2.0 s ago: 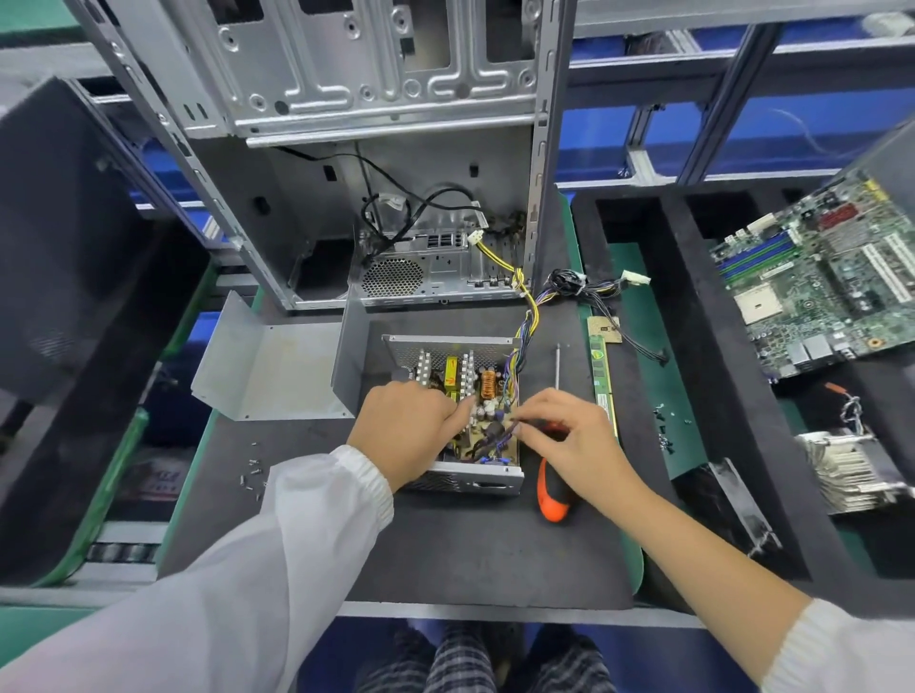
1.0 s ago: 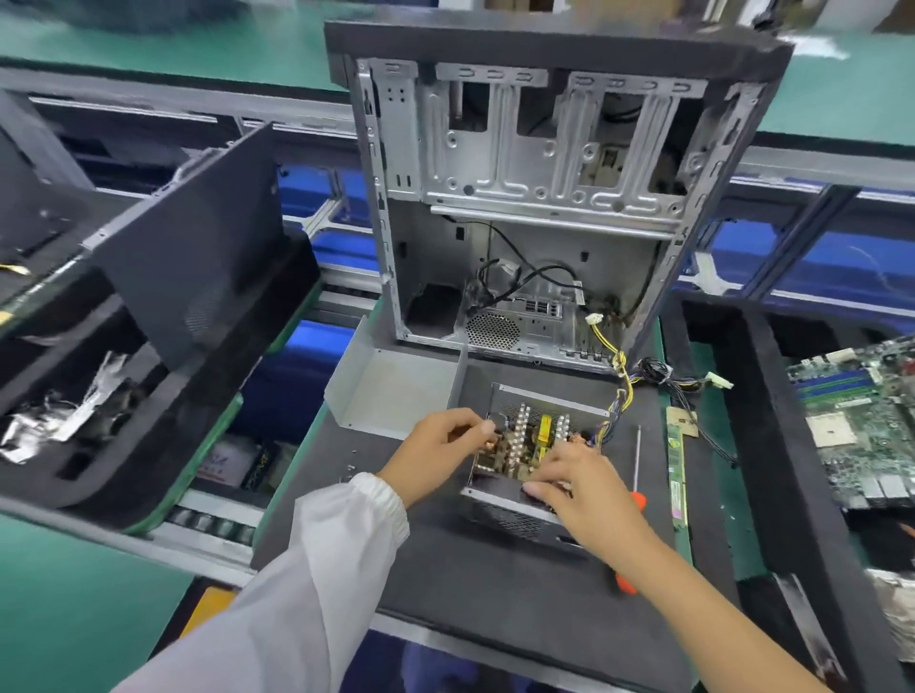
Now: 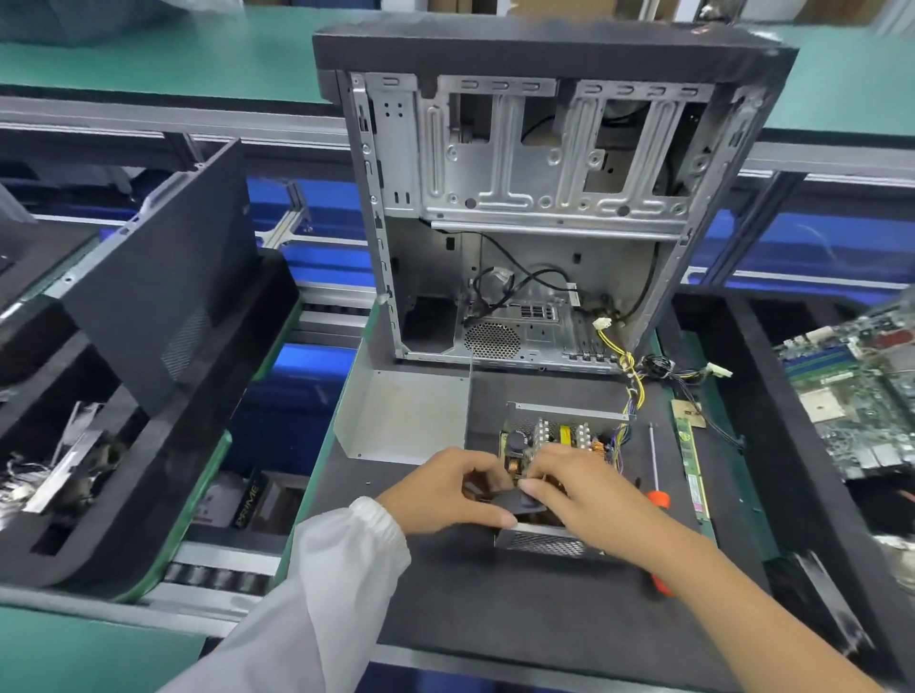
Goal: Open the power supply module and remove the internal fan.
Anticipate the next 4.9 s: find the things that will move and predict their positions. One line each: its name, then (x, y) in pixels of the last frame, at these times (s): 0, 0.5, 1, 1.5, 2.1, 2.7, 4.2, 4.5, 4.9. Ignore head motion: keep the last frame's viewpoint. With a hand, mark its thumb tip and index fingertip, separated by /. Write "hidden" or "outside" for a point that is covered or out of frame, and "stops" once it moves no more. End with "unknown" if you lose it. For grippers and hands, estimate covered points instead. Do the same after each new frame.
small black cooling fan: (512, 500) (485, 499) (481, 494) (553, 440) (426, 410) (415, 413) stops
orange and black screwdriver: (659, 503) (659, 503) (659, 503) (659, 503) (659, 503) hidden (714, 438) (763, 399) (743, 414)
open power supply with circuit board: (562, 476) (562, 476) (562, 476) (562, 476) (562, 476) (562, 476) (572, 490) (580, 503) (575, 514)
left hand: (516, 520)/(509, 495) (444, 506)/(454, 490) (440, 492)/(466, 476) (504, 433)/(506, 386) (416, 426)/(408, 398) (382, 419)/(383, 413) (582, 563)/(559, 546) (573, 562)/(551, 561) (562, 469)/(560, 467)
right hand: (516, 478)/(527, 494) (536, 502)/(536, 492) (489, 512)/(498, 463) (568, 442)/(577, 434) (461, 395)/(459, 384) (443, 372)/(433, 373) (722, 461)/(683, 428) (717, 395)/(721, 402) (706, 388)/(718, 423)

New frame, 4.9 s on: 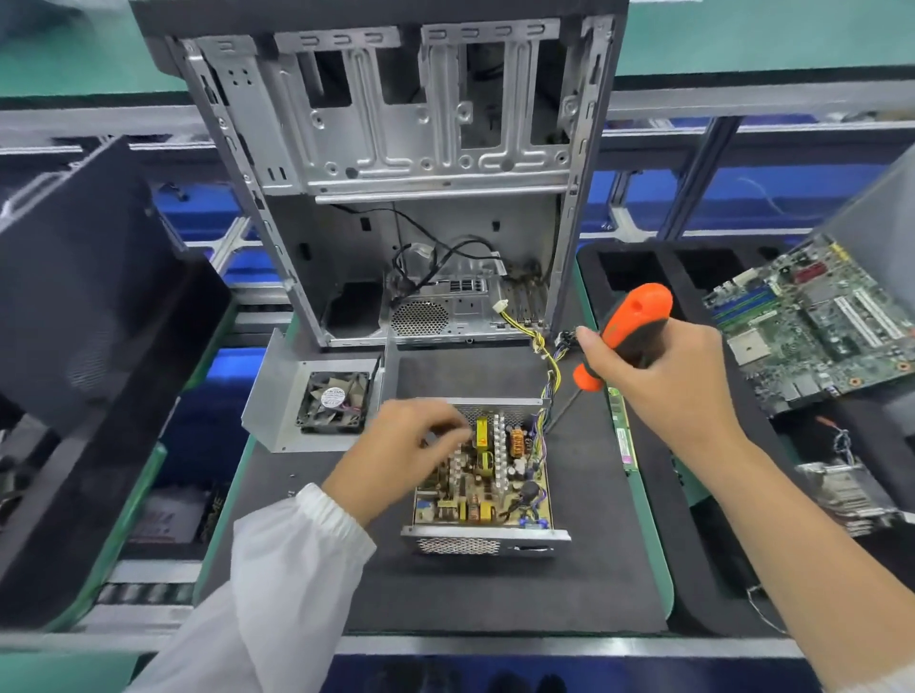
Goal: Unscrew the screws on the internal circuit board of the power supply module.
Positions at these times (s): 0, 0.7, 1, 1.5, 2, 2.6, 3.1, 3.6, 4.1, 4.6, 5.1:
orange and black screwdriver: (612, 350) (421, 347) (405, 367) (410, 370) (408, 370) (407, 367) (414, 365) (418, 365) (408, 379) stops
left hand: (469, 433)/(470, 432) (425, 463)/(432, 462) (425, 469)/(436, 468) (415, 457)/(427, 435) (411, 448)/(421, 435) (417, 403)/(423, 375) (430, 401)/(434, 384) (430, 397)/(440, 375) (427, 407)/(423, 400) (436, 400)/(447, 382) (435, 402)/(443, 390)
right hand: (582, 330)/(600, 364) (405, 342)/(438, 358) (392, 369)/(428, 373) (403, 370)/(431, 378) (394, 367)/(423, 376) (390, 388)/(421, 382) (369, 373)/(437, 345) (382, 361)/(437, 361) (394, 384)/(405, 352) (402, 346)/(437, 347) (422, 378)/(409, 352)

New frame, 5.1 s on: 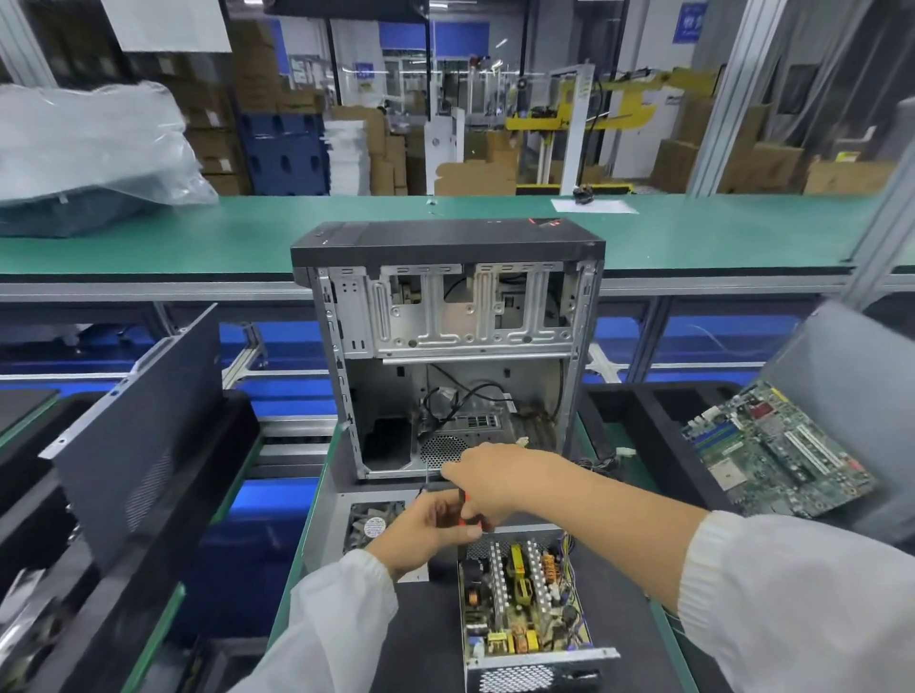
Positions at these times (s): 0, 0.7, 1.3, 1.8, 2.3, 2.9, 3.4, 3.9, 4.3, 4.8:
right hand: (476, 508)/(462, 485) (479, 497)/(457, 477) (474, 492)/(446, 476) (466, 488)/(467, 468) (451, 503)/(466, 468) (471, 523)/(455, 485) (481, 506)/(455, 490) (471, 500)/(465, 484) (451, 501)/(478, 481) (448, 525)/(456, 482)

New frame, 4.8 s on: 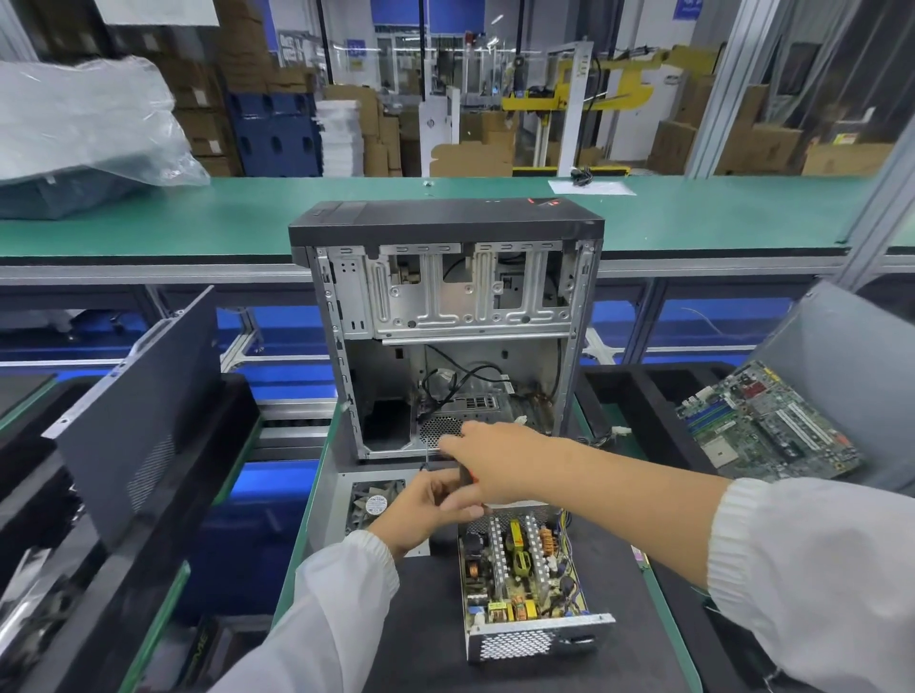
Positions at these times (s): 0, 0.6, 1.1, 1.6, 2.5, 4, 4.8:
orange and black screwdriver: (467, 483) (467, 473) (469, 484) (472, 487) (471, 494) (464, 493) (467, 462)
left hand: (485, 510)/(490, 490) (482, 511)/(488, 493) (482, 511)/(489, 493) (485, 509)/(491, 493) (484, 509)/(493, 491) (480, 511)/(490, 492) (396, 500)/(414, 494)
right hand: (450, 500)/(457, 459) (449, 498)/(452, 454) (475, 501)/(450, 472) (484, 498)/(457, 473) (482, 472)/(473, 453) (465, 481)/(466, 469) (481, 459)/(454, 455)

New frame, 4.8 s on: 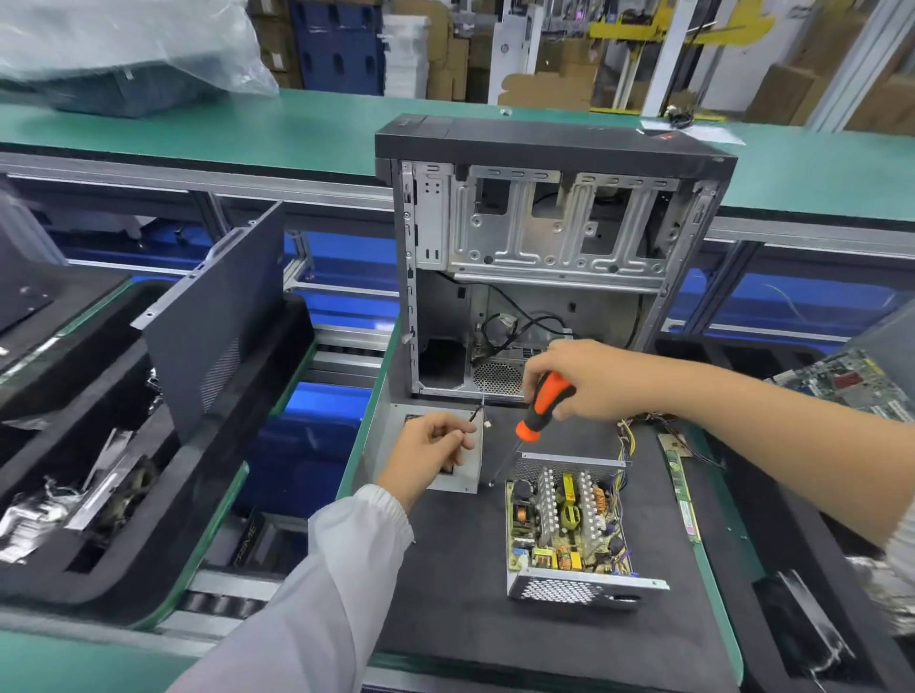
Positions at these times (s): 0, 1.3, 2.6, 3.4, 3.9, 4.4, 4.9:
orange and black screwdriver: (539, 410) (584, 426) (546, 498) (524, 497) (532, 502) (539, 511) (547, 516)
left hand: (453, 437)/(471, 434) (496, 537)/(495, 540) (496, 553)/(509, 543) (497, 557)/(512, 550) (510, 562)/(512, 561) (512, 563)/(507, 558) (512, 538)/(518, 526)
right hand: (555, 409)/(526, 401) (590, 396)/(585, 404) (517, 496)/(534, 484) (493, 512)/(509, 489) (496, 515)/(530, 497) (501, 504)/(559, 494) (529, 512)/(553, 501)

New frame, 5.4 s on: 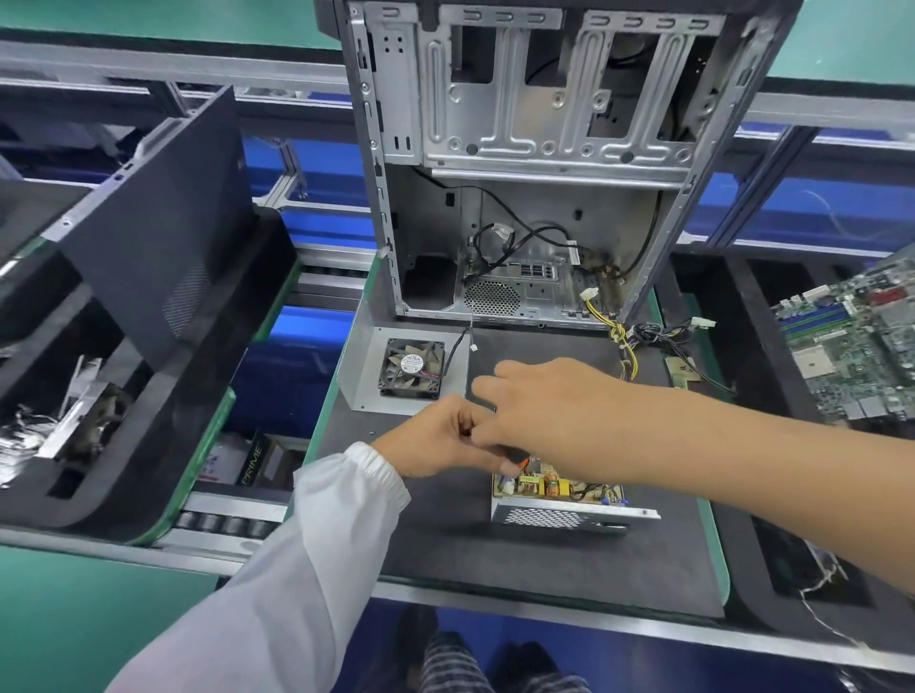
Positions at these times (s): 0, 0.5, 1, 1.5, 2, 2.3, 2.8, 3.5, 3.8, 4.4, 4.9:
orange and black screwdriver: (523, 457) (521, 452) (511, 455) (502, 459) (512, 456) (512, 456) (520, 452) (518, 448) (520, 458) (514, 445) (514, 434)
left hand: (515, 473)/(495, 461) (494, 456)/(514, 435) (492, 447)/(510, 435) (503, 470)/(483, 466) (517, 475)/(527, 471) (511, 465)/(529, 456) (530, 474)/(492, 462) (514, 471)/(499, 467) (528, 473)/(505, 457) (520, 478)/(525, 456) (522, 463)/(501, 453)
right hand: (515, 443)/(479, 442) (511, 453)/(548, 443) (509, 430)/(529, 437) (526, 450)/(528, 463) (490, 435)/(536, 433) (497, 449)/(513, 426) (494, 436)/(536, 404) (509, 464)/(489, 412) (490, 429)/(514, 413) (503, 473)/(470, 430) (498, 430)/(500, 402)

